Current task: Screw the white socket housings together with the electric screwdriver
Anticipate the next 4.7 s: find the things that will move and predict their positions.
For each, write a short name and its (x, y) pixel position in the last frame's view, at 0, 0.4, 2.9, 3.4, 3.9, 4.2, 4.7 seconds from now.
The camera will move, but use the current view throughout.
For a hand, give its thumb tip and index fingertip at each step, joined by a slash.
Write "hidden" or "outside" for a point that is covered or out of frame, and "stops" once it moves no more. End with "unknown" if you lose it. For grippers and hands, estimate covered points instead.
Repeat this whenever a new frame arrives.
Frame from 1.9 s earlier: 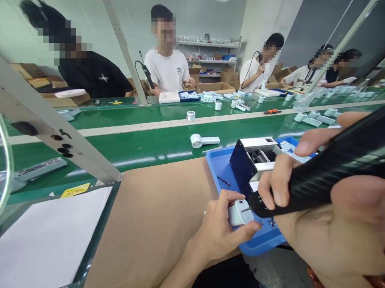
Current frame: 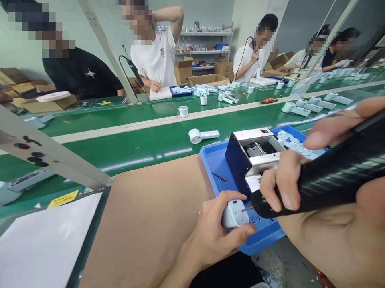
black electric screwdriver: (331, 176) (380, 177) hidden (293, 191) (325, 180) (344, 188) (355, 141)
white socket housing: (235, 214) (221, 205) hidden hidden hidden hidden hidden
white socket housing: hidden hidden (39, 263) (218, 242) (215, 215) (226, 214) (224, 214)
left hand: (257, 228)/(246, 202) (233, 211)/(223, 189) (75, 189)/(60, 193) (229, 246)/(218, 228) (235, 227)/(216, 206) (247, 226)/(230, 201) (246, 226)/(227, 202)

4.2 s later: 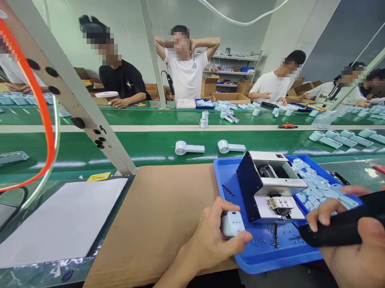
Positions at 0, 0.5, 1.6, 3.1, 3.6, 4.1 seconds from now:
black electric screwdriver: (352, 224) (362, 181) (332, 156) (359, 175) (357, 190) (317, 175)
left hand: (251, 239)/(237, 213) (251, 238)/(234, 213) (250, 240)/(233, 219) (246, 234)/(229, 212) (247, 236)/(230, 211) (252, 244)/(237, 214)
right hand: (307, 191)/(307, 182) (329, 180)/(358, 166) (291, 179)/(303, 168) (306, 182)/(342, 173) (298, 172)/(338, 148) (304, 190)/(320, 136)

